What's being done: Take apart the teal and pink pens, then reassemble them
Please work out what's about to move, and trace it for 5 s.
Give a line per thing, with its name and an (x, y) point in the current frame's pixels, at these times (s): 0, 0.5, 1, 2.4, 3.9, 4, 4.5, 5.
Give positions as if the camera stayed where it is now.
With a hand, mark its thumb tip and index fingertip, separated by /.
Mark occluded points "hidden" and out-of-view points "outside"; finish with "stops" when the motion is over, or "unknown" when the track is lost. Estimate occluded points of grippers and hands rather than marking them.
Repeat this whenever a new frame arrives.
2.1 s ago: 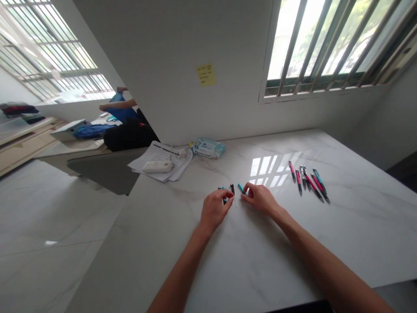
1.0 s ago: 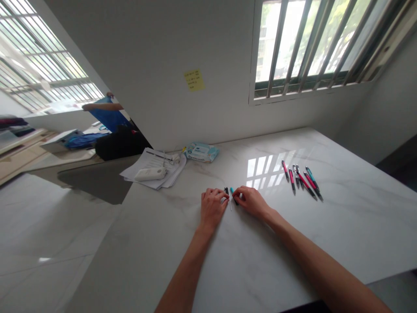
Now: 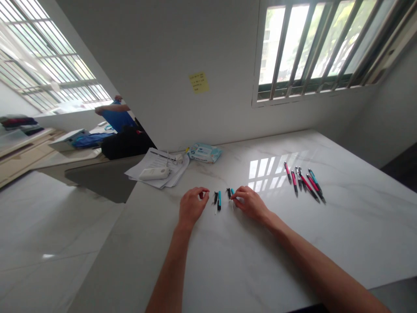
left hand: (207, 193)/(209, 193) (231, 203)/(229, 202) (230, 202)/(228, 203) (209, 188)/(210, 187) (221, 200)/(229, 194) (221, 200)/(229, 194) (203, 208)/(205, 205) (214, 208)/(213, 202)
right hand: (235, 199)/(231, 200) (235, 201)/(230, 201) (237, 198)/(231, 198) (232, 198)/(230, 198) (237, 196)/(234, 198) (236, 196)/(234, 198) (238, 194)/(235, 197) (228, 203)/(222, 200)

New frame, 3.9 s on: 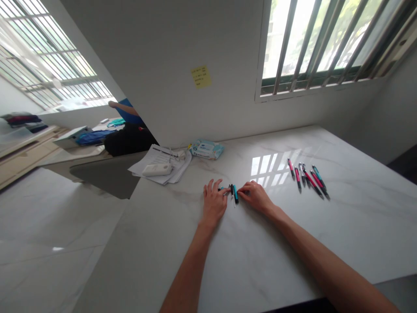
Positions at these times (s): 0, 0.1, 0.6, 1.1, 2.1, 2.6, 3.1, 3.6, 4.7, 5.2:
left hand: (224, 196)/(231, 190) (224, 196)/(232, 190) (206, 204)/(208, 200) (216, 203)/(216, 197) (214, 198)/(214, 199) (215, 197)/(214, 194) (213, 195)/(216, 194) (213, 198)/(214, 199) (213, 194)/(213, 195) (217, 198)/(218, 197)
right hand: (239, 192)/(237, 194) (239, 192)/(237, 194) (241, 190)/(238, 193) (231, 198)/(225, 196) (230, 199)/(225, 193) (230, 200)/(225, 195) (230, 201)/(225, 195) stops

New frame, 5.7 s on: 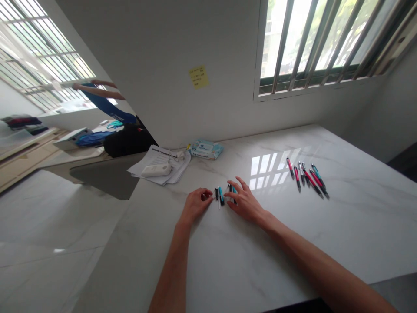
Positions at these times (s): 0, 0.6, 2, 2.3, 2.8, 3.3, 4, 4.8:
teal pen with black grip: (317, 175) (317, 175) (317, 175) (317, 175) (318, 174) (316, 163) (225, 201) (235, 198)
left hand: (213, 198)/(213, 196) (214, 196)/(215, 196) (215, 191)/(221, 189) (213, 191)/(220, 189) (229, 207)/(232, 189) (233, 204)/(234, 187) (237, 199)/(238, 196) (237, 197)/(240, 205)
right hand: (229, 201)/(224, 197) (228, 202)/(222, 197) (288, 176)/(293, 178) (292, 177)/(293, 176) (317, 177)/(320, 177) (316, 166)/(317, 162) (243, 189)/(245, 188) (247, 185)/(253, 194)

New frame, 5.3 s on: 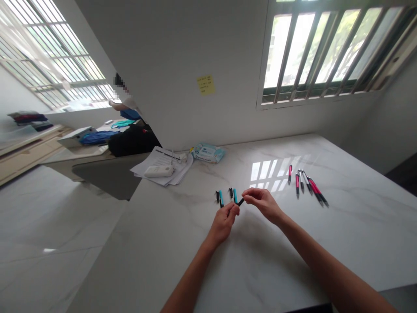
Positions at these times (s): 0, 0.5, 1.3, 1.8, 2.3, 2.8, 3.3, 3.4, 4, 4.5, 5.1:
teal pen with black grip: (238, 204) (226, 199) (228, 200) (234, 206) (234, 213) (234, 214) (234, 214) (234, 214) (238, 207) stops
black pen top with clip: hidden hidden hidden hidden hidden hidden hidden hidden (246, 176) (247, 186) (243, 190)
left hand: (238, 205)/(238, 216) (225, 197)/(229, 206) (229, 201)/(231, 208) (236, 203)/(240, 215) (235, 203)/(236, 215) (235, 204)/(236, 216) (235, 204)/(238, 216) (234, 203)/(238, 215) (241, 206)/(243, 204) (237, 203)/(240, 202) (238, 203)/(239, 201)
right hand: (244, 197)/(242, 196) (247, 188)/(245, 187) (236, 202)/(243, 205) (236, 201)/(237, 203) (237, 202)/(233, 190) (237, 204)/(231, 188) (237, 202)/(232, 188) (237, 202)/(234, 189) (249, 178)/(249, 154) (248, 188)/(244, 184) (246, 194)/(241, 184)

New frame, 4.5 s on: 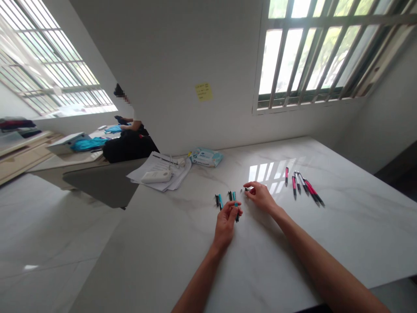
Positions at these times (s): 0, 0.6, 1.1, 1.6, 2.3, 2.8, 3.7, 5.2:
teal pen with black grip: (237, 211) (236, 211) (233, 207) (221, 208) stops
thin white ink refill: hidden hidden (242, 191) (234, 207) (249, 205) stops
left hand: (238, 206)/(240, 205) (238, 206)/(240, 205) (238, 207)/(238, 207) (233, 204)/(233, 206) stops
right hand: (247, 192)/(244, 188) (246, 198)/(241, 187) (243, 189)/(239, 190) (232, 212)/(231, 213) (258, 195)/(256, 196) (254, 204)/(251, 202) (257, 212)/(249, 199) (250, 212)/(246, 196)

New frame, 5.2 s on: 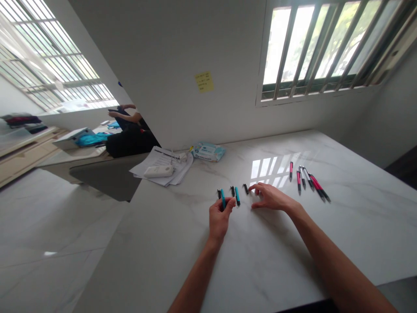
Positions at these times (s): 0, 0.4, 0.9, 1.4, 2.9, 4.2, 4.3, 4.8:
left hand: (235, 199)/(234, 201) (234, 199)/(234, 204) (237, 202)/(236, 212) (229, 197)/(232, 203) (226, 195)/(229, 199) stops
right hand: (252, 207)/(249, 191) (248, 203)/(245, 188) (238, 214)/(233, 202) (240, 197)/(237, 192) (245, 188)/(241, 187) (244, 191)/(239, 190) stops

